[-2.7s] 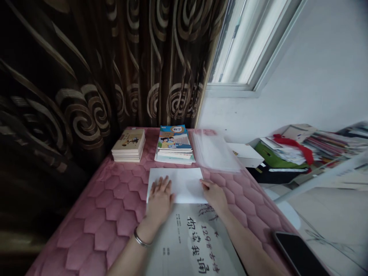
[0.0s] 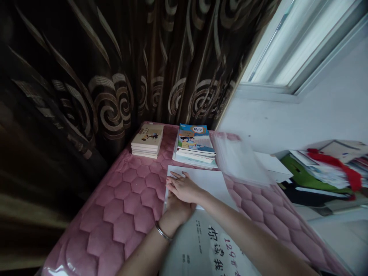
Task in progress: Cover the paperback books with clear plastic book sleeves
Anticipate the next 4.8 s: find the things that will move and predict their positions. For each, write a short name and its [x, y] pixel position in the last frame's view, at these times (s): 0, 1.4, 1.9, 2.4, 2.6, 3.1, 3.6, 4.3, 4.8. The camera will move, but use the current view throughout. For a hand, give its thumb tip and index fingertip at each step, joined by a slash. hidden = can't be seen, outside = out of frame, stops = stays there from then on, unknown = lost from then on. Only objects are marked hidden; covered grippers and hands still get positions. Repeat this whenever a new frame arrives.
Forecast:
green and cream paperback book: [201, 222] [201, 221] [203, 224] [196, 224] [185, 222] stops
clear plastic book sleeve: [197, 189] [198, 189] [199, 190] [194, 190] [190, 193] stops
left hand: [196, 199]/[191, 184] [196, 198]/[191, 183] [196, 198]/[191, 183] [209, 196]/[198, 181] [212, 198]/[200, 181] [213, 197]/[201, 180] [213, 197]/[201, 180] [229, 212]/[227, 201] [229, 211]/[227, 202]
right hand: [168, 183]/[166, 180] [211, 176]/[219, 171] [240, 205]/[235, 197] [238, 219]/[228, 214] [247, 217]/[231, 205] [241, 203]/[226, 191] [241, 208]/[226, 196] [239, 208]/[226, 197] [231, 193]/[221, 188]

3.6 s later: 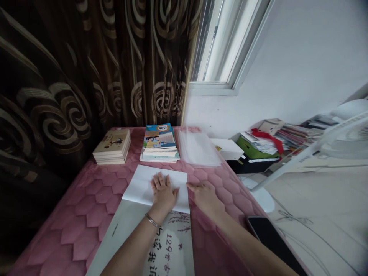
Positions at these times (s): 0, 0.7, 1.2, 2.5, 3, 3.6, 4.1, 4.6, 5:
green and cream paperback book: [152, 218] [152, 218] [153, 217] [160, 214] [158, 220] [154, 219] [162, 206] [164, 221] [162, 224]
clear plastic book sleeve: [156, 189] [157, 189] [157, 189] [162, 188] [160, 190] [158, 185] [159, 177] [161, 195] [162, 224]
left hand: [176, 188]/[166, 176] [187, 197]/[187, 188] [187, 197]/[187, 189] [144, 193]/[143, 183] [144, 192]/[143, 182] [126, 195]/[128, 186] [132, 191]/[130, 191] [130, 197]/[129, 196] [130, 195]/[139, 199]
right hand: [197, 191]/[187, 184] [196, 191]/[187, 185] [189, 181]/[183, 178] [148, 174]/[146, 170] unknown

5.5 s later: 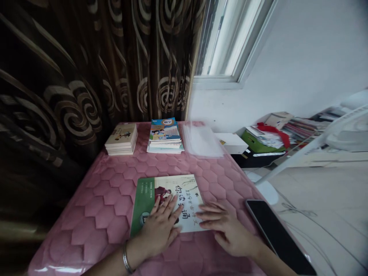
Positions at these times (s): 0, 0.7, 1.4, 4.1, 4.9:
green and cream paperback book: [170, 202] [169, 203] [170, 201] [174, 195] [174, 197]
clear plastic book sleeve: [170, 202] [170, 203] [170, 201] [174, 195] [174, 199]
left hand: [179, 228]/[185, 207] [158, 225]/[164, 206] [164, 214]/[163, 195] [166, 205]/[168, 205] [174, 221]/[180, 223]
right hand: [217, 234]/[197, 229] [179, 237]/[180, 207] [178, 189]/[187, 176] [179, 174]/[179, 174] [172, 175]/[169, 174]

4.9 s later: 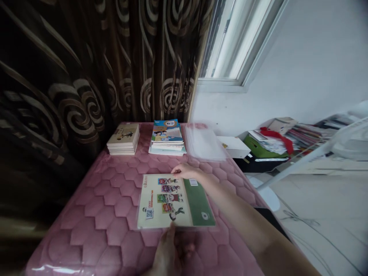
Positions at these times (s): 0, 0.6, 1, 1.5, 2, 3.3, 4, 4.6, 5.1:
clear plastic book sleeve: [175, 202] [176, 203] [177, 204] [177, 198] [173, 163] [171, 157] [171, 158] stops
left hand: [175, 224]/[181, 227] [147, 202]/[156, 200] [148, 223]/[157, 205] [147, 215]/[153, 208] [147, 165]/[147, 168] unknown
right hand: [174, 178]/[171, 176] [192, 197]/[186, 199] [212, 237]/[203, 216] [213, 212]/[207, 215] [201, 150]/[199, 153] [193, 151]/[194, 148] [194, 163]/[192, 161] [183, 237]/[173, 212] [181, 231]/[174, 214]

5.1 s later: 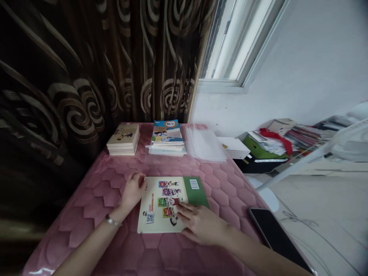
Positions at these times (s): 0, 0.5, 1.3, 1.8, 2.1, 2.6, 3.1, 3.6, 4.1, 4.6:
left hand: [144, 180]/[145, 177] [141, 229]/[155, 217] [139, 221]/[148, 223] [145, 210]/[149, 214] [146, 208]/[149, 214] [158, 215]/[158, 211] [158, 229]/[168, 223] [158, 226]/[165, 224] [160, 212]/[160, 217] [148, 191]/[147, 188]
right hand: [182, 233]/[175, 215] [183, 231]/[175, 216] [182, 231]/[177, 221] [184, 223]/[178, 221] [184, 217]/[181, 221] [183, 215]/[185, 218] [187, 237]/[188, 231] [189, 228]/[187, 227] [179, 216]/[178, 220] [179, 187]/[178, 191]

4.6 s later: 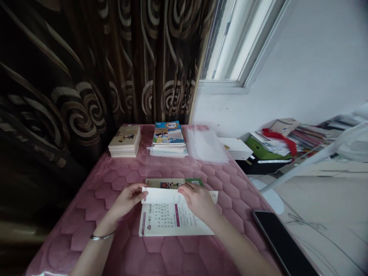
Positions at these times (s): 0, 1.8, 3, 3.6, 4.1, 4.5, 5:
left hand: [149, 193]/[149, 190] [148, 197]/[142, 195] [198, 231]/[194, 218] [198, 226]/[192, 216] [197, 224]/[191, 213] [192, 205]/[190, 208] [188, 188]/[184, 194]
right hand: [181, 189]/[180, 193] [217, 205]/[215, 196] [215, 210]/[216, 205] [213, 210]/[216, 204] [202, 212]/[213, 196] [205, 214]/[212, 195] [209, 219]/[209, 199]

